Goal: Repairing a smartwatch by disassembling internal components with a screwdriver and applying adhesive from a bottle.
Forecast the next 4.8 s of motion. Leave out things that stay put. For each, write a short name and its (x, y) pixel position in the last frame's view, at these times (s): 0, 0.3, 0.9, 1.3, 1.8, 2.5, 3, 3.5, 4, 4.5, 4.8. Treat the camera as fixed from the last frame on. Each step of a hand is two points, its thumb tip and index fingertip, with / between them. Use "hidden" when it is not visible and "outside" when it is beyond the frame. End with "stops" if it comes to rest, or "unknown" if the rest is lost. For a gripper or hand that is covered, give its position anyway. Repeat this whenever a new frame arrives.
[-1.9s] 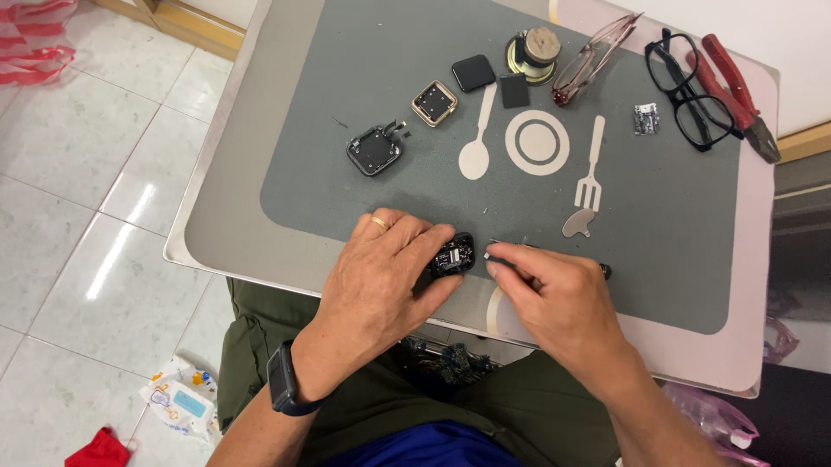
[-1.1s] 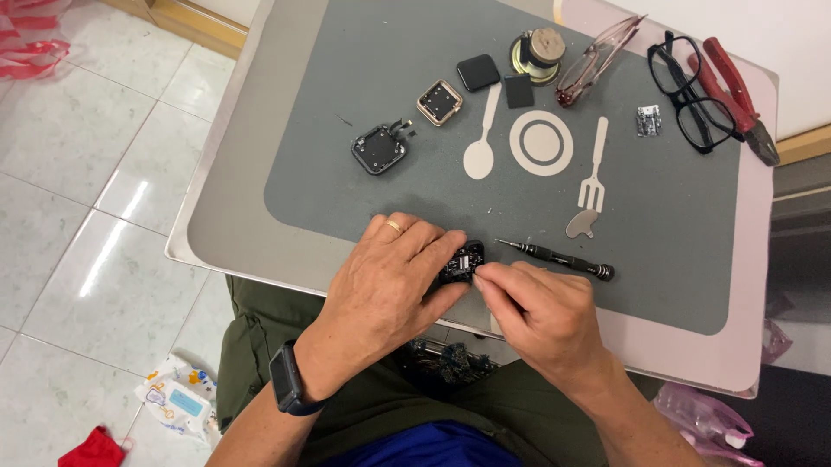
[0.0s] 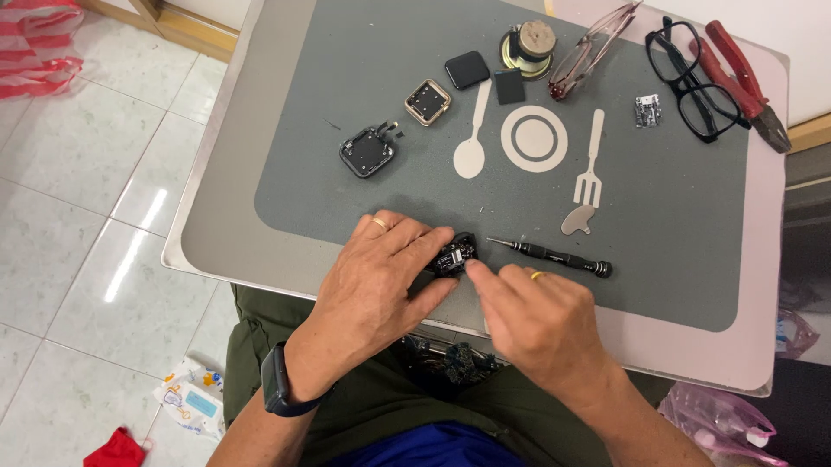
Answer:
black precision screwdriver: (553, 256) (553, 256) (553, 256) (553, 256) (555, 261) (621, 295) (603, 296) (560, 282) (549, 289) (552, 272) (554, 277)
right hand: (486, 283)/(470, 266) (501, 292)/(473, 262) (490, 277)/(470, 267) (494, 277)/(473, 258) (550, 263)/(560, 260) (639, 321)/(621, 280) (577, 277)/(572, 287) (541, 265)/(530, 274) (521, 275)/(520, 275) (524, 259)/(521, 267) (530, 261)/(522, 270)

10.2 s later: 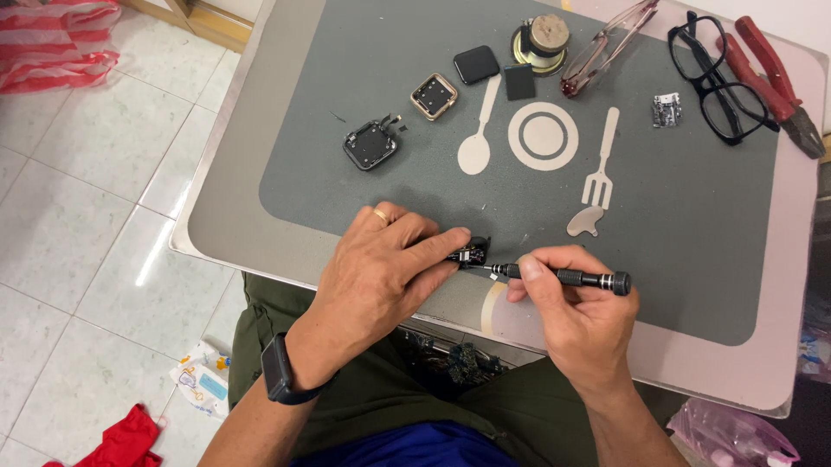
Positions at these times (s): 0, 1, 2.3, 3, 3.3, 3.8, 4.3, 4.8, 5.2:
open black smartwatch body with exposed circuitry: (467, 252) (454, 263) (462, 251) (460, 238) (447, 247) stops
black precision screwdriver: (549, 275) (552, 320) (490, 334) (578, 325) (555, 284) (525, 264) (521, 262) (518, 270) (517, 268)
left hand: (454, 263)/(466, 235) (437, 273)/(449, 245) (446, 262)/(452, 231) (448, 256)/(457, 227) (441, 265)/(441, 238) (453, 267)/(435, 208) (442, 266)/(436, 195) (437, 259)/(447, 210) (437, 259)/(446, 213)
right hand: (530, 261)/(521, 270) (525, 307)/(527, 296) (475, 296)/(472, 300) (561, 300)/(558, 295) (525, 267)/(527, 243) (479, 257)/(499, 227) stops

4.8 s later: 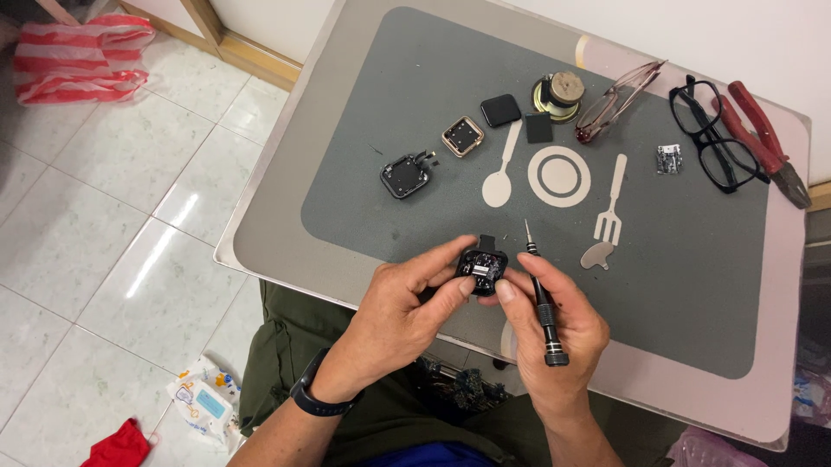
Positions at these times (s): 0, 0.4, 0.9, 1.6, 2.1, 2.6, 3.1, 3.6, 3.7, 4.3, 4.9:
open black smartwatch body with exposed circuitry: (482, 271) (482, 269) (480, 267) (481, 265) (483, 259) (481, 257) (481, 258) (483, 258) (483, 260) (492, 269) (500, 303)
black precision screwdriver: (541, 297) (540, 296) (541, 296) (558, 296) (578, 314) (583, 320) (543, 314) (539, 314) (544, 306) (572, 277) (629, 299)
left hand: (469, 283)/(479, 239) (468, 284)/(478, 242) (466, 276)/(476, 238) (467, 274)/(474, 235) (471, 268)/(478, 232) (467, 265)/(478, 237) (472, 266)/(480, 240) (471, 267)/(475, 237) (473, 267)/(477, 237) (485, 264)/(499, 249) (480, 308)/(496, 301)
right hand: (502, 289)/(521, 257) (503, 287)/(520, 257) (502, 285)/(519, 256) (532, 279)/(542, 252) (556, 291)/(564, 278) (555, 301)/(558, 287) (520, 290)/(529, 280) (517, 288)/(526, 278) (525, 285)/(528, 276) (542, 266)/(532, 278) (611, 284)/(594, 270)

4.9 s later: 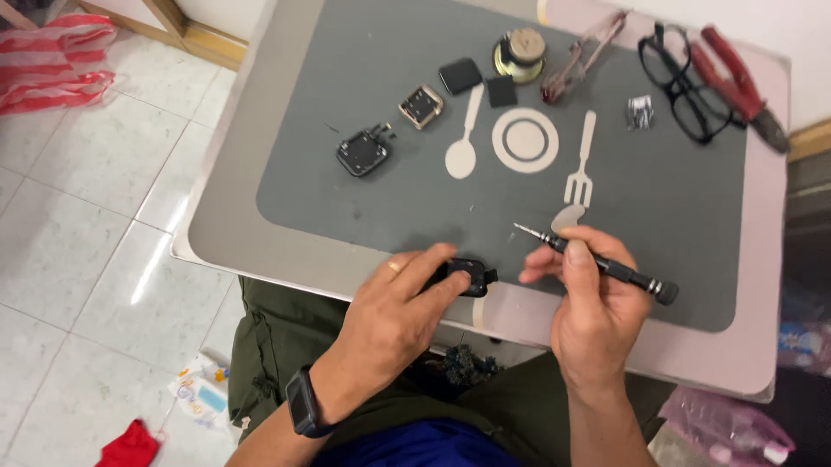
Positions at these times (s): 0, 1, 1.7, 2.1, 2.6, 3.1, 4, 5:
open black smartwatch body with exposed circuitry: (465, 276) (457, 296) (461, 254) (461, 252) stops
black precision screwdriver: (596, 261) (552, 300) (595, 280) (566, 286) (540, 297) (539, 292) (540, 286) (539, 283)
left hand: (444, 283)/(460, 275) (462, 318)/(450, 273) (472, 265)/(455, 247) (462, 275)/(457, 227) (464, 273)/(456, 229) (463, 273)/(460, 230) (462, 270)/(461, 228) (465, 267)/(458, 223)
right hand: (576, 247)/(561, 234) (517, 287)/(507, 284) (576, 265)/(562, 256) (539, 272)/(539, 268) (513, 281)/(519, 274) (511, 281)/(516, 274) (513, 274)/(512, 268) (509, 272)/(512, 264)

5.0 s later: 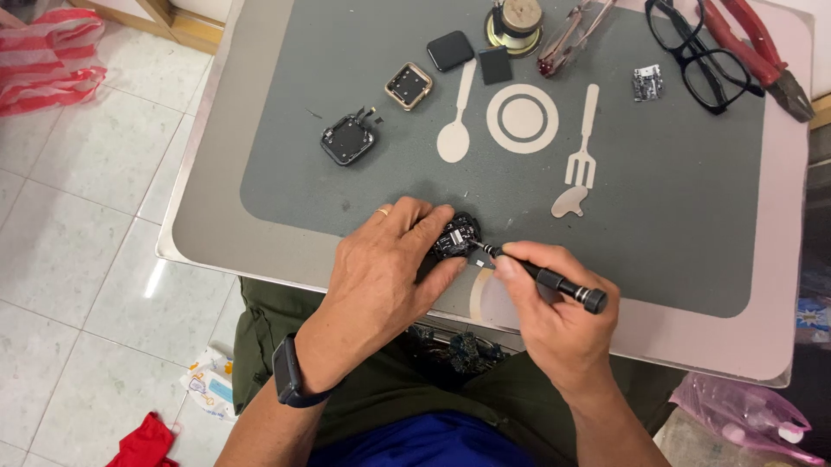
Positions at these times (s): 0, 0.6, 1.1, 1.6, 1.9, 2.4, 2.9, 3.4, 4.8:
black precision screwdriver: (536, 272) (544, 275) (534, 279) (536, 279) (535, 283) (533, 280) (532, 282) (528, 287) (559, 286)
right hand: (505, 262)/(507, 254) (516, 262)/(514, 255) (503, 266)/(507, 257) (506, 265)/(509, 259) (510, 264)/(511, 263) (503, 263)/(506, 262) (502, 264)/(505, 257) (501, 269)/(503, 259) (537, 267)/(527, 278)

